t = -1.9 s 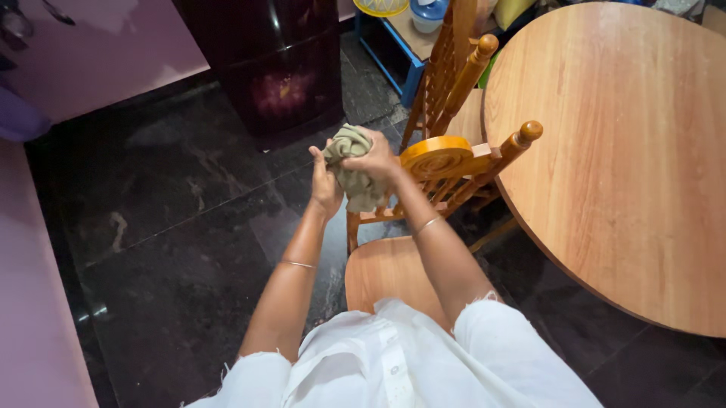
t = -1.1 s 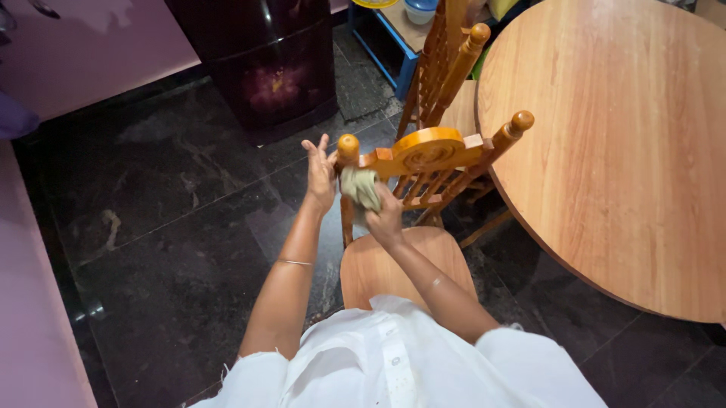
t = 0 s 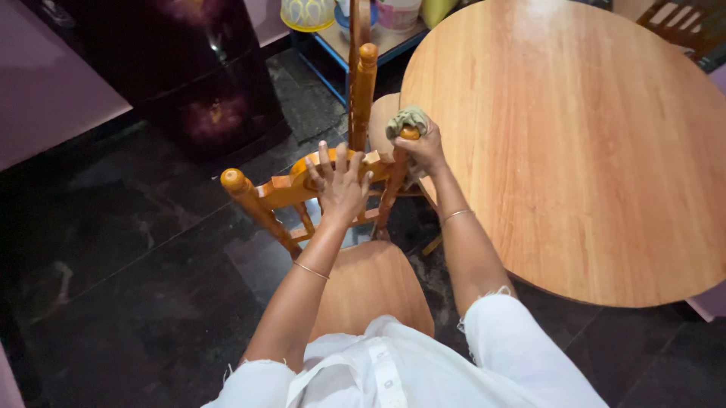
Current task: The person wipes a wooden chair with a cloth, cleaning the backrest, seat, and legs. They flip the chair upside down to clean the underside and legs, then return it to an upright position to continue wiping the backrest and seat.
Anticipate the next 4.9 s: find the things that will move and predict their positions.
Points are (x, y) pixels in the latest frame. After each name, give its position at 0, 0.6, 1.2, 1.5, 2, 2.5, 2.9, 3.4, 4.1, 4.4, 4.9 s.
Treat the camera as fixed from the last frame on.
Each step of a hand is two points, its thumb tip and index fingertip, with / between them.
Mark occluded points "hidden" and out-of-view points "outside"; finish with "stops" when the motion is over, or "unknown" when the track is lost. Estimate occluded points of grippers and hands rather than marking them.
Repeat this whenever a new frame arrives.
olive green cloth: (407, 122) (421, 136) (387, 218) (362, 215) (292, 300) (269, 229) (276, 238) (283, 270) (269, 270) (270, 306) (272, 253)
wooden chair with carved backrest: (354, 236) (353, 238) (351, 257) (312, 282) (260, 307) (256, 307) (249, 294) (245, 283) stops
left hand: (369, 173)/(359, 154) (354, 171)/(359, 154) (337, 179)/(352, 164) (282, 208)/(290, 189) (202, 247)/(206, 223) (209, 245)/(206, 228) (201, 249)/(198, 231) (197, 242)/(193, 226) stops
right hand: (395, 137)/(401, 116) (393, 140)/(426, 131) (403, 193)/(405, 180) (367, 208)/(365, 200) (302, 285)/(291, 277) (270, 241)/(272, 226) (263, 251)/(274, 241) (278, 272)/(289, 269) (274, 284)/(272, 270) (272, 320)/(273, 305) (272, 265)/(269, 252)

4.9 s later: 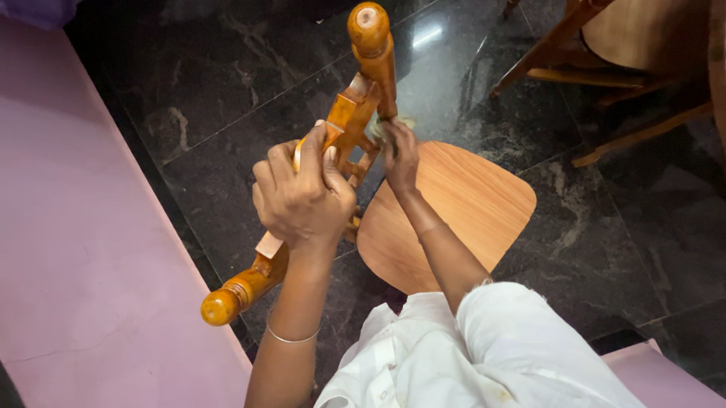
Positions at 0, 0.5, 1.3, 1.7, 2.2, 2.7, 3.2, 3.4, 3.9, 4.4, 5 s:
olive green cloth: (391, 128) (393, 139) (366, 165) (361, 162) (369, 220) (326, 224) (365, 183) (362, 171) (360, 158) (363, 188) (350, 179)
wooden chair with carved backrest: (377, 190) (372, 192) (358, 207) (350, 208) (334, 226) (347, 225) (343, 222) (356, 211) (348, 208) (343, 208) (341, 206)
left hand: (326, 149)/(318, 125) (323, 148)/(315, 122) (319, 151)/(307, 127) (319, 150)/(307, 122) (311, 140)/(292, 113) (312, 139)/(298, 114) (286, 140)/(279, 120) (275, 156)/(289, 164) (263, 165)/(280, 173) (260, 161)/(280, 176) (264, 156)/(281, 175)
right hand: (390, 144)/(388, 127) (373, 150)/(374, 134) (364, 179)/(356, 154) (364, 175)/(364, 157) (370, 198)/(362, 198) (322, 268)/(304, 255) (384, 179)/(375, 159) (342, 178)/(352, 146) (347, 174)/(347, 146) (363, 216)/(365, 204) (346, 194)/(341, 174)

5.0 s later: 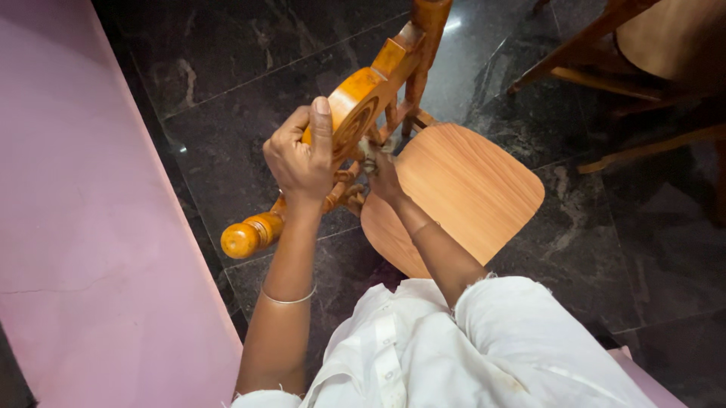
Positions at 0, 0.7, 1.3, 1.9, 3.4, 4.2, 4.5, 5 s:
olive green cloth: (374, 153) (380, 190) (387, 214) (383, 162) (375, 172) (453, 214) (436, 166) (428, 151)
wooden chair with carved backrest: (386, 164) (388, 160) (382, 163) (385, 161) (388, 157) (386, 165) (377, 152) (377, 152)
left hand: (321, 101)/(328, 127) (307, 95)/(319, 119) (307, 90)/(318, 112) (312, 84)/(322, 118) (308, 85)/(324, 107) (287, 91)/(286, 86) (377, 193)/(354, 177) (427, 215)/(386, 191)
right hand: (368, 167)/(366, 146) (379, 219)/(389, 215) (395, 170)/(410, 156) (359, 186)/(359, 158) (339, 194)/(342, 181) (453, 168)/(458, 159) (460, 180)/(463, 165) (431, 171)/(423, 146)

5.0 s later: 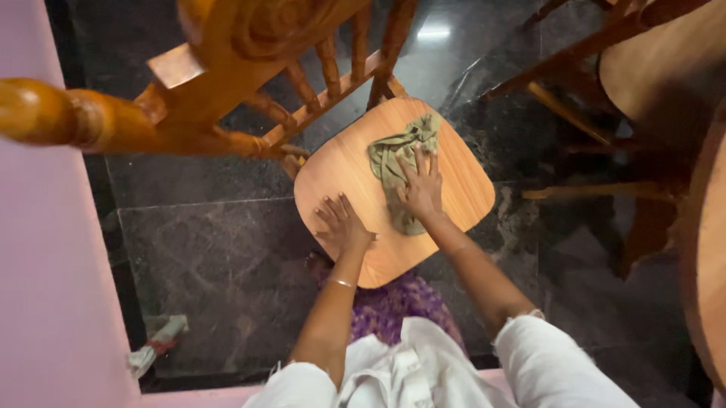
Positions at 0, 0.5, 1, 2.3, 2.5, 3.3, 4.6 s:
olive green cloth: (403, 164) (420, 231) (422, 154) (396, 133) (433, 225) (388, 132) (286, 192)
left hand: (378, 238)/(338, 194) (389, 238)/(338, 195) (393, 243)/(341, 201) (411, 234)/(352, 204) (409, 233)/(348, 204) (411, 236)/(350, 208) (379, 229)/(354, 222)
right hand: (398, 187)/(399, 157) (408, 251)/(413, 226) (403, 155)/(416, 130) (397, 133)/(400, 143) (430, 189)/(440, 205) (374, 150)/(383, 122) (294, 202)/(274, 187)

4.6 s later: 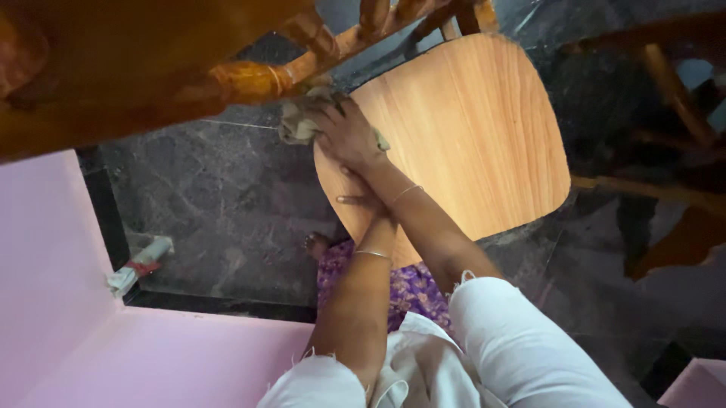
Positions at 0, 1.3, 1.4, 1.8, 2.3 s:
olive green cloth: (315, 118) (402, 216) (393, 186) (444, 51) (414, 212)
left hand: (397, 189)/(373, 169) (365, 175)/(361, 157) (363, 175)/(358, 156) (397, 200)/(350, 156) (405, 217)/(382, 140)
right hand: (320, 134)/(303, 107) (396, 229)/(386, 214) (384, 199)/(373, 185) (441, 62)/(448, 27) (421, 237)/(414, 217)

